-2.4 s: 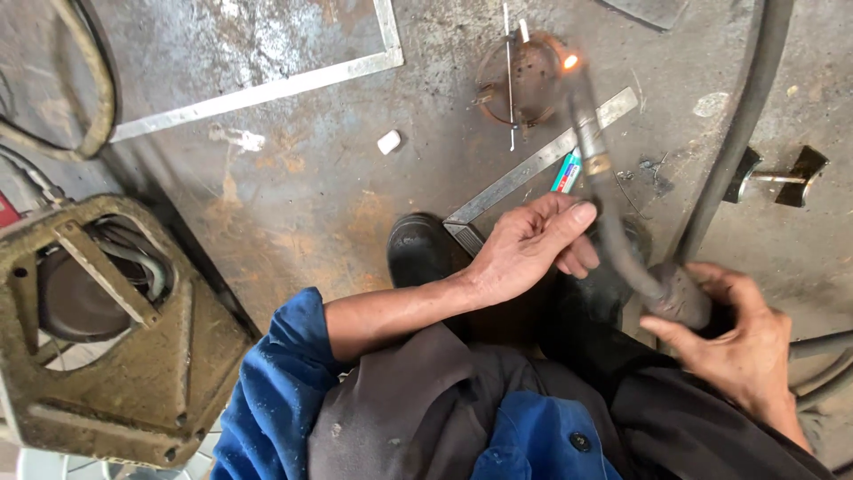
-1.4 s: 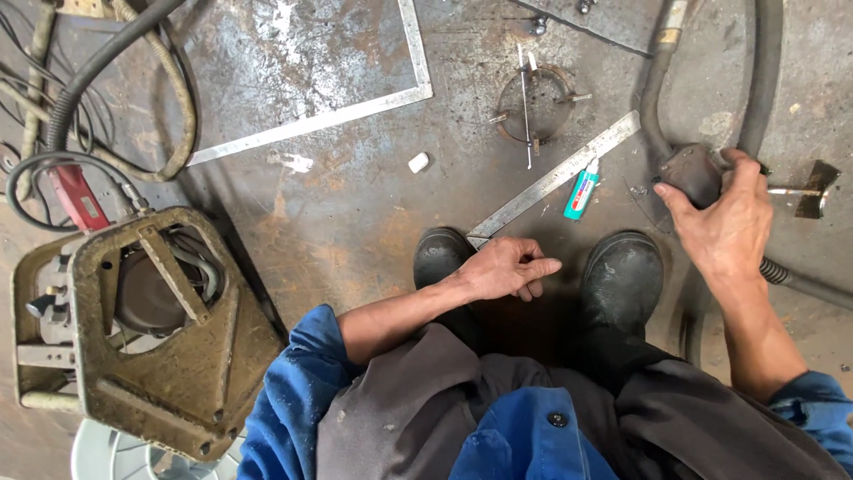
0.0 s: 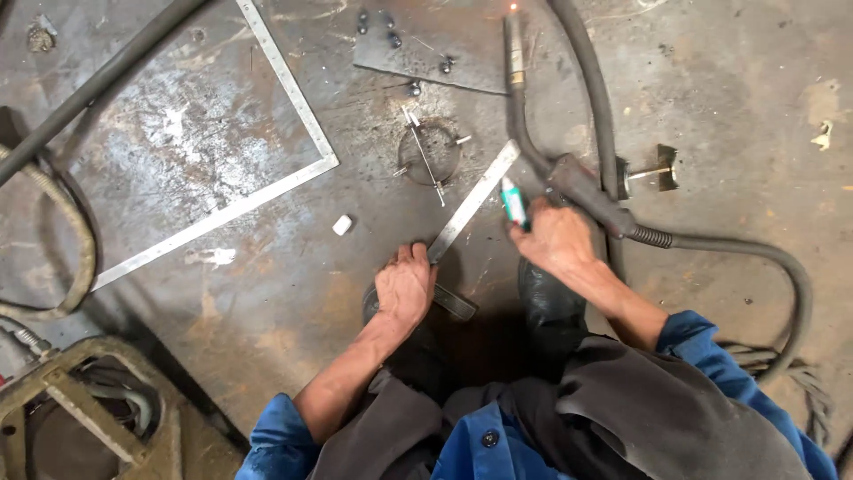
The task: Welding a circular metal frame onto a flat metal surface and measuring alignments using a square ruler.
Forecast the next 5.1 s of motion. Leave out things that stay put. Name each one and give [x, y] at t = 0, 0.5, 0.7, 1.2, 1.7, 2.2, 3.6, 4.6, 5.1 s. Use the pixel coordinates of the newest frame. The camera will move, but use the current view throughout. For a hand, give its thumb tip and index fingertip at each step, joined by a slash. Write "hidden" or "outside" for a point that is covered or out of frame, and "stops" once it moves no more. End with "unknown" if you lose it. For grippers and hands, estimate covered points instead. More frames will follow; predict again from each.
small steel try square: [460, 217] [480, 265] [506, 243] [583, 173] [533, 169] [540, 150] [516, 160] [510, 167] [519, 148]
small metal ring with legs: [429, 153] [429, 153] [429, 153] [429, 153] [455, 136] [466, 123] [423, 161] [396, 197] [389, 199]
large metal ring with legs: [431, 151] [431, 151] [431, 151] [431, 151] [459, 128] [475, 118] [454, 123] [445, 131] [446, 113]
teal correction pen: [513, 203] [520, 180] stops
left hand: [437, 269]/[420, 255] [450, 300]/[445, 291] [412, 257]/[410, 249] [468, 297]/[460, 305] [471, 297]/[461, 308] [471, 298]/[460, 310] [470, 296]/[456, 308] stops
right hand: [513, 227]/[540, 223] [498, 256]/[485, 229] [536, 268]/[553, 248] [581, 229]/[589, 221] [544, 210]/[545, 211] [551, 204]/[553, 194] [536, 209]/[549, 182] [534, 213]/[548, 189] [547, 204]/[565, 180]

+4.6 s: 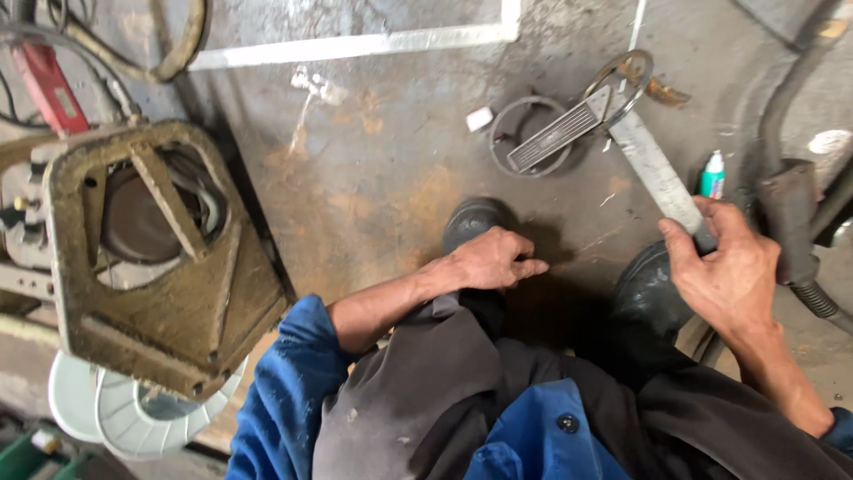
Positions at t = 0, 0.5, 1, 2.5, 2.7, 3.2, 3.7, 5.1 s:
small steel try square: [649, 163] [612, 156] [612, 159] [721, 142] [732, 155] [778, 194] [834, 161] [710, 233]
large metal ring with legs: [624, 88] [631, 70] [610, 83] [663, 95] [676, 121] [681, 125] [667, 115] [693, 55]
right hand: [667, 224]/[697, 207] [690, 223]/[725, 207] [679, 219]/[715, 202] [712, 230]/[725, 219] [713, 237]/[716, 228] [726, 276]/[719, 266] [733, 263]/[740, 250] [790, 236]/outside

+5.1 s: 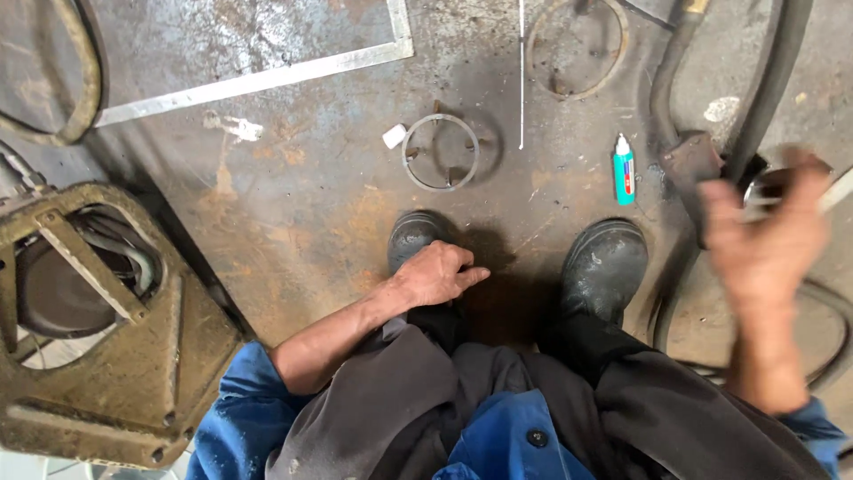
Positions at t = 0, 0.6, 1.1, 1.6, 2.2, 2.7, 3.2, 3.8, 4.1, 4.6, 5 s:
welding torch: [662, 120] [650, 171] [640, 213] [556, 215] [596, 218] [562, 244] [552, 238] [629, 197] [751, 53] [737, 34] [736, 38]
small white cap: [395, 136] [395, 136] [395, 136] [379, 148] [313, 149] stops
left hand: [487, 274]/[465, 276] [476, 256]/[469, 270] [467, 238]/[474, 246] [400, 162]/[389, 132] [452, 209]/[464, 203] [555, 226]/[569, 242] [541, 207]/[558, 222] [557, 225]/[580, 219] [571, 257]/[575, 274] [575, 261]/[569, 284] [571, 261]/[567, 287]

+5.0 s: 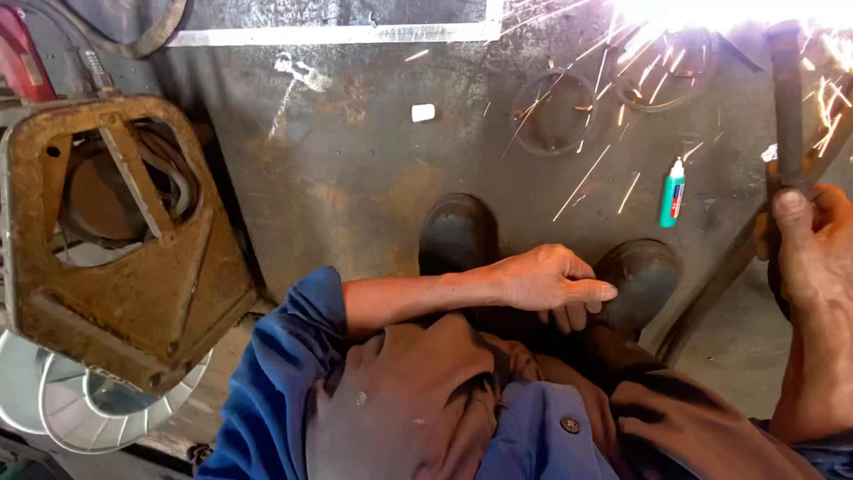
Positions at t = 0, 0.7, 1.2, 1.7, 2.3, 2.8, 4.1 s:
welding torch: [789, 120] [766, 191] [608, 263] stops
left hand: [610, 290]/[591, 313] [614, 271]/[605, 291] [595, 229]/[600, 236] [594, 223]/[600, 232] [597, 223]/[602, 234] [601, 222]/[603, 236] [600, 229]/[602, 243]
right hand: [779, 190]/[782, 197] [763, 282]/[777, 271] [638, 338]/[673, 290] [634, 334]/[670, 299] [640, 336]/[675, 303] [642, 337]/[678, 305] [636, 340]/[685, 296]

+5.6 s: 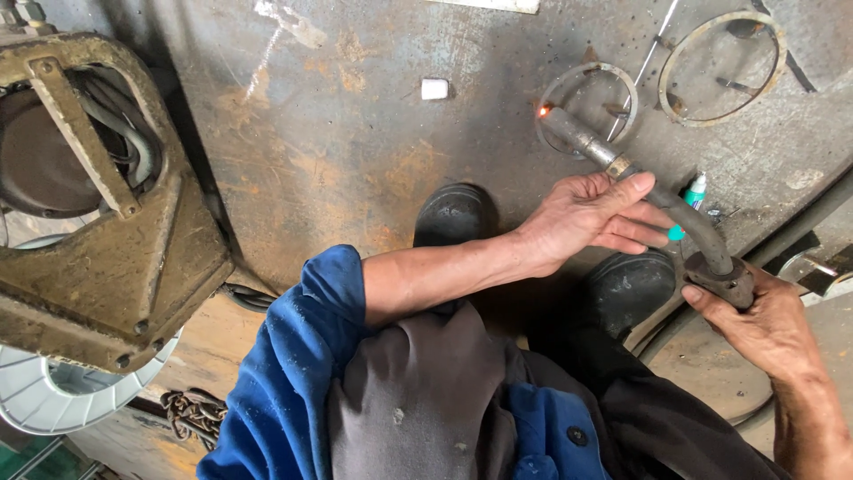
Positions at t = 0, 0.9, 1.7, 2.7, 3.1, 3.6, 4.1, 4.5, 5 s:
welding torch: [666, 203] [674, 209] [693, 220] [687, 211] [678, 192] [731, 208] [780, 114] [761, 79] [698, 114]
left hand: [641, 181]/[652, 205] [645, 181]/[652, 205] [668, 193]/[681, 215] [671, 186]/[677, 199] [675, 179]/[676, 182] [737, 211]/[736, 193] [646, 242]/[649, 239] [617, 211]/[619, 216] [625, 172]/[624, 187]
right hand: [689, 295]/[707, 273] [688, 296]/[703, 275] [701, 310]/[726, 282] [670, 287]/[719, 282] [665, 270]/[716, 259] [719, 312]/[735, 291] [796, 182]/[749, 182] [782, 171]/[733, 182] [714, 217]/[719, 200]

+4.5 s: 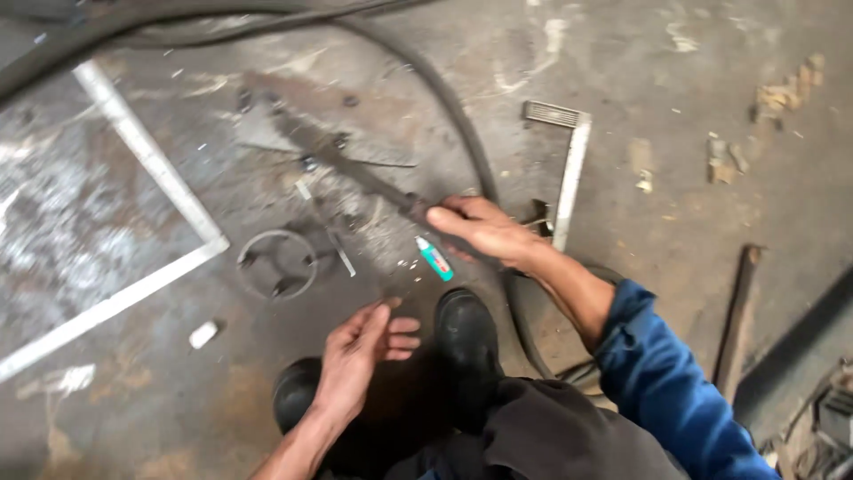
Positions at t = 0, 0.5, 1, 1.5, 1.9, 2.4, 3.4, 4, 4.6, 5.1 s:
welding torch: [373, 181] [374, 213] [390, 312] [386, 315] [385, 309] [388, 313] [390, 313] stops
left hand: [383, 310]/[400, 300] [361, 287]/[384, 282] [366, 287]/[383, 278] [359, 286]/[378, 286] [363, 286]/[382, 281] [368, 289]/[387, 284] [366, 289]/[388, 284] [364, 291]/[383, 280] [371, 292]/[392, 288] [373, 290]/[394, 288]
right hand: [432, 211]/[432, 227] [441, 256]/[450, 232] [470, 343]/[461, 288] [462, 343]/[453, 292] [464, 352]/[458, 300] [467, 362]/[463, 307] [474, 362]/[475, 312] [476, 362]/[473, 309] [479, 361]/[473, 301] [483, 358]/[479, 300]

